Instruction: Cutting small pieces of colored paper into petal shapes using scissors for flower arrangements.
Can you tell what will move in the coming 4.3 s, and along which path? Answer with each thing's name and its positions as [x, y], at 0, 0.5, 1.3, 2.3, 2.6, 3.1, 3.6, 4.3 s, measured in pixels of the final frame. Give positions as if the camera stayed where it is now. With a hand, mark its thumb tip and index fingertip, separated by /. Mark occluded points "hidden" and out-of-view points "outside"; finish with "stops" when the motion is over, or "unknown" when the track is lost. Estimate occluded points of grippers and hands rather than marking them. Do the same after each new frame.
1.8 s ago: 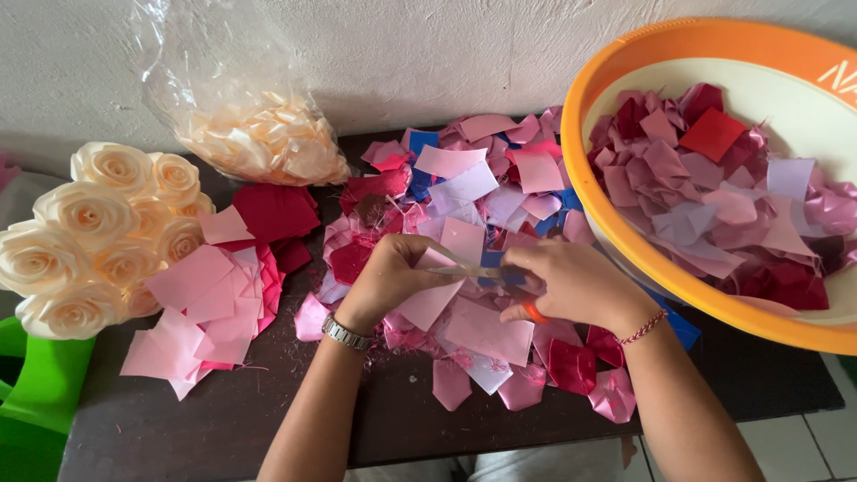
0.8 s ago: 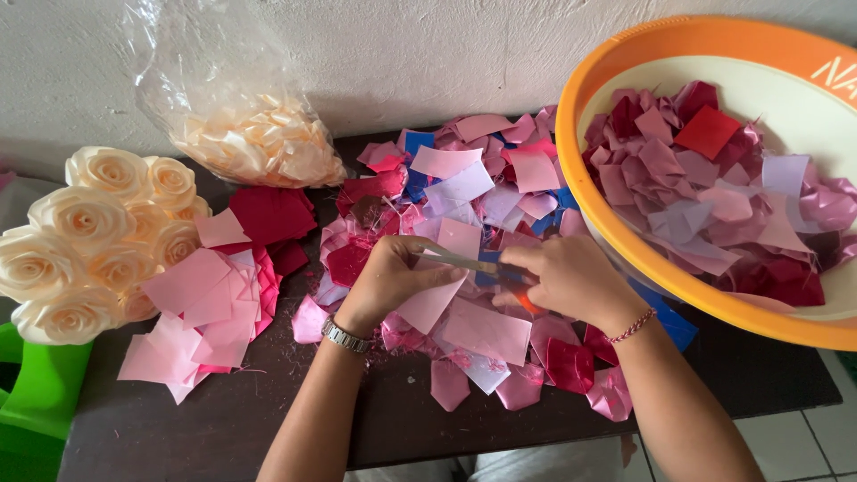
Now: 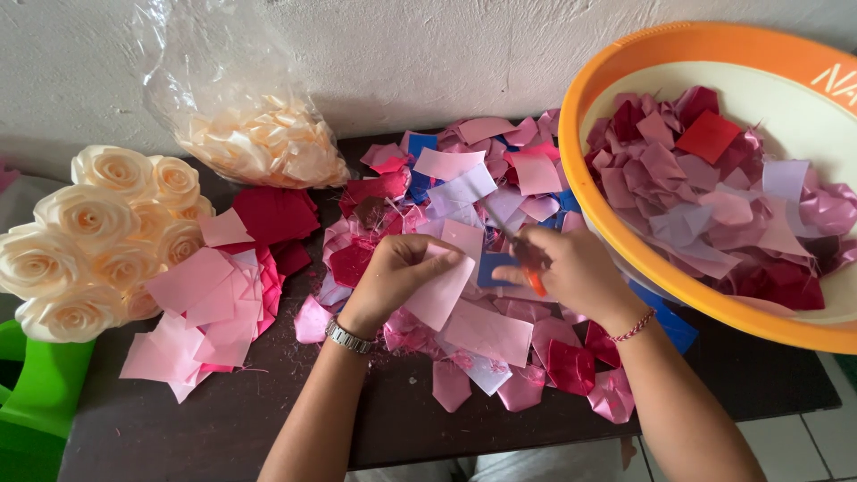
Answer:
orange-handled scissors: [517, 248] [527, 217] [513, 234] [478, 340] [537, 383] [613, 328] [567, 289] [552, 279]
light pink rectangular piece: [439, 285] [430, 264] [295, 206] [184, 269] stops
light pink rectangular piece: [462, 241] [462, 241] [462, 241] [462, 241] [462, 241] [462, 241] [470, 225] [437, 209]
left hand: [458, 262]/[460, 259] [421, 230]/[418, 211] [253, 212]/[241, 209] [532, 422]/[489, 322] outside/[535, 361] [451, 281]/[429, 250] [475, 256]/[464, 248] [457, 232]/[450, 231]
right hand: [496, 278]/[515, 252] [499, 251]/[518, 240] [487, 265]/[504, 248] [477, 393]/[466, 346] [513, 408]/[514, 393] [577, 375]/[599, 319] [532, 326]/[562, 256] [518, 327]/[537, 271]

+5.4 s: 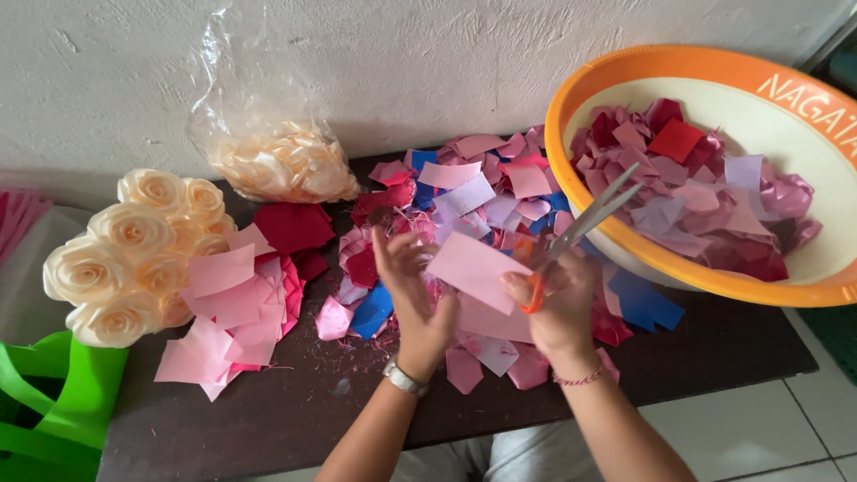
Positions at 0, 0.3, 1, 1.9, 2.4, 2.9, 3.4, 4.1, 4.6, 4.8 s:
orange-handled scissors: [558, 248] [514, 246] [514, 273] [469, 297] stops
light pink rectangular piece: [478, 270] [468, 276] [418, 277] [387, 261] [390, 257] [388, 261] [391, 264] stops
left hand: [450, 287]/[400, 236] [430, 288]/[473, 246] [457, 267]/[451, 253] [426, 256]/[431, 263] [425, 259]/[428, 258] [424, 258]/[423, 265] [436, 261]/[435, 257] stops
right hand: [494, 277]/[520, 249] [484, 282]/[503, 246] [488, 307]/[495, 278] [465, 341]/[461, 304] [465, 340]/[464, 303] [464, 340]/[466, 299] [466, 338]/[467, 305] stops

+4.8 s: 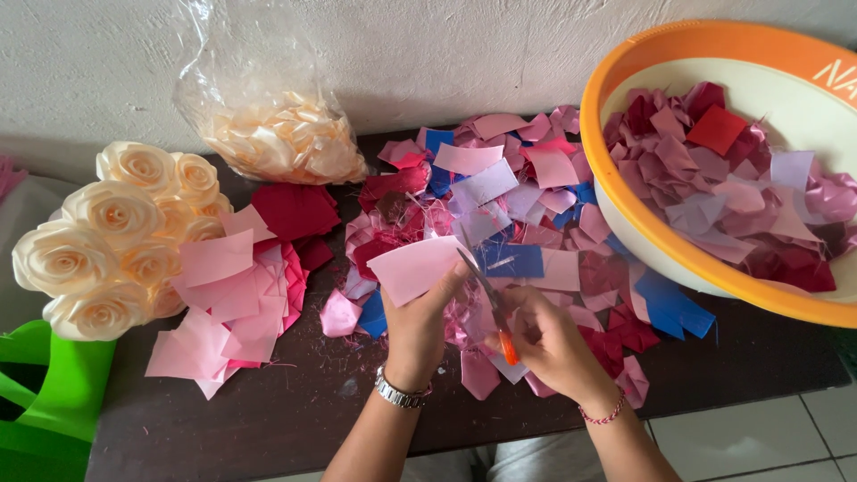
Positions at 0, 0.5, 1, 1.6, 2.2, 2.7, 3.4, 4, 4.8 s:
left hand: [464, 266]/[452, 251] [467, 267]/[455, 252] [464, 266]/[454, 254] [456, 260]/[452, 256] [461, 263]/[457, 258] [455, 262]/[454, 262] [465, 268]/[456, 262] [463, 267]/[457, 263] [474, 270]/[469, 269]

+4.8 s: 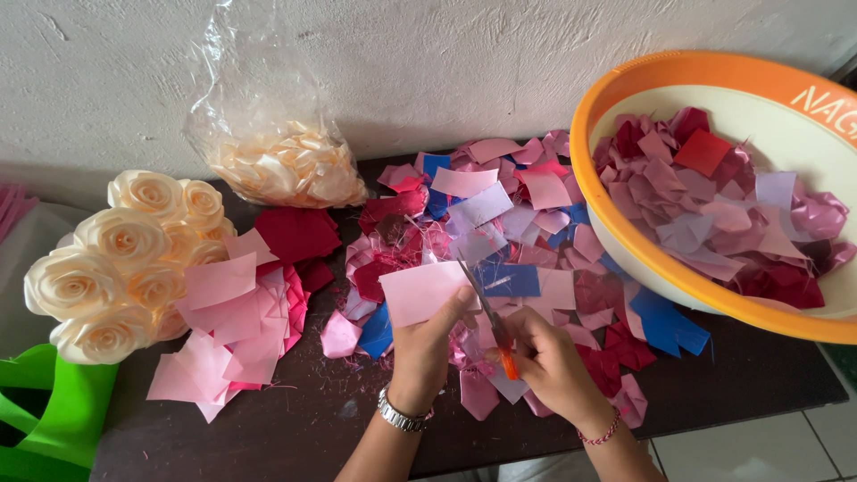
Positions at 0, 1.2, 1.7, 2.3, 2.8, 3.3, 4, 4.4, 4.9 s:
orange-handled scissors: [491, 317] [526, 315] [583, 309] [654, 294] [623, 266] [570, 302] [532, 323] [510, 343] [558, 306]
light pink rectangular piece: [424, 292] [425, 292] [504, 332] [580, 334] [522, 292] [467, 292] [439, 289] stops
left hand: [470, 290]/[466, 289] [467, 289]/[460, 289] [517, 366]/[483, 367] [451, 287]/[472, 260] [469, 327]/[467, 246] [478, 297]/[478, 264] [450, 283]/[460, 276] [448, 285]/[458, 271] [470, 292]/[463, 277]
right hand: [486, 356]/[493, 344] [504, 353]/[507, 319] [539, 342]/[552, 315] [603, 322]/[606, 307] [550, 284]/[572, 261] [491, 303]/[502, 302] [489, 360]/[495, 339] [503, 381]/[499, 371] [511, 337]/[516, 318]

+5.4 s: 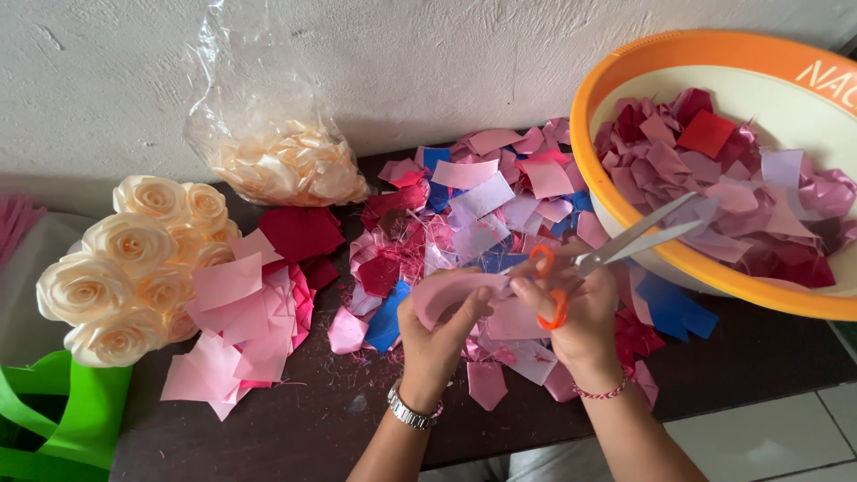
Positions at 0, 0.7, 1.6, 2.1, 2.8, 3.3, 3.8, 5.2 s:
orange-handled scissors: [589, 262] [609, 258] [711, 301] [743, 305] [506, 394] [500, 348] [496, 333] [524, 341]
light pink rectangular piece: [455, 293] [420, 285] [393, 282] [393, 282] [393, 281] [396, 282] stops
left hand: [485, 294]/[482, 279] [453, 272]/[440, 258] [418, 267]/[417, 260] [418, 268]/[414, 259] [407, 264]/[403, 253] [406, 266]/[403, 254] [410, 267]/[411, 254] [410, 266]/[415, 273]
right hand: [514, 281]/[538, 267] [536, 275]/[570, 249] [630, 276]/[668, 278] [669, 273]/[709, 279] [509, 443]/[498, 375] [490, 388]/[503, 362] [486, 367]/[512, 343] [507, 390]/[515, 359]

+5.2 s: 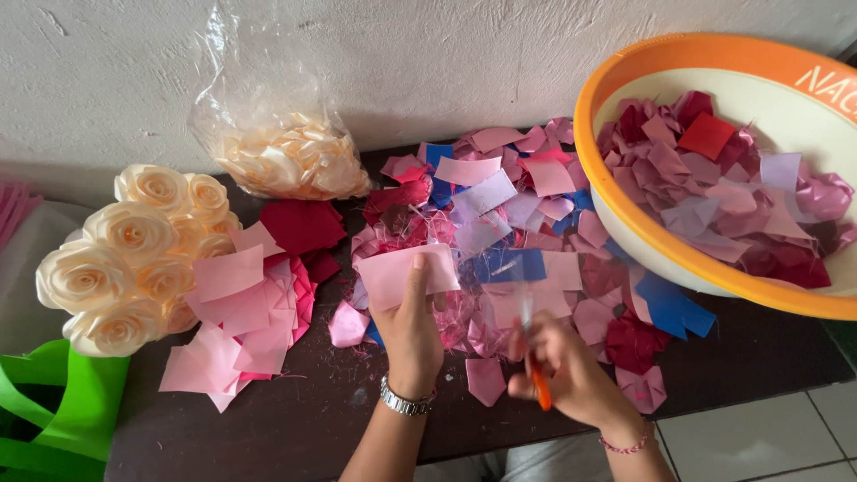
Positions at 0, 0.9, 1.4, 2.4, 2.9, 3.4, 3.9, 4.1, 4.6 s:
orange-handled scissors: [528, 335] [493, 308] [537, 318] [548, 330] [534, 326] [562, 305] [549, 311] [555, 310] [514, 338]
light pink rectangular piece: [408, 274] [432, 282] [437, 283] [426, 274] [433, 271] [433, 275] [466, 290] [462, 290] [451, 290]
left hand: [417, 258]/[421, 265] [448, 267]/[450, 266] [453, 270]/[455, 272] [442, 260]/[445, 268] [461, 261]/[450, 262] [461, 261]/[455, 265] [489, 287]/[485, 280] [493, 290]/[489, 281] [490, 290]/[480, 287]
right hand: [510, 383]/[518, 353] [474, 345]/[495, 340] [513, 329]/[514, 321] [504, 353]/[534, 306] [488, 346]/[524, 303] [520, 336]/[538, 295] [522, 350]/[506, 307] [524, 349]/[511, 298] [503, 387]/[495, 336]

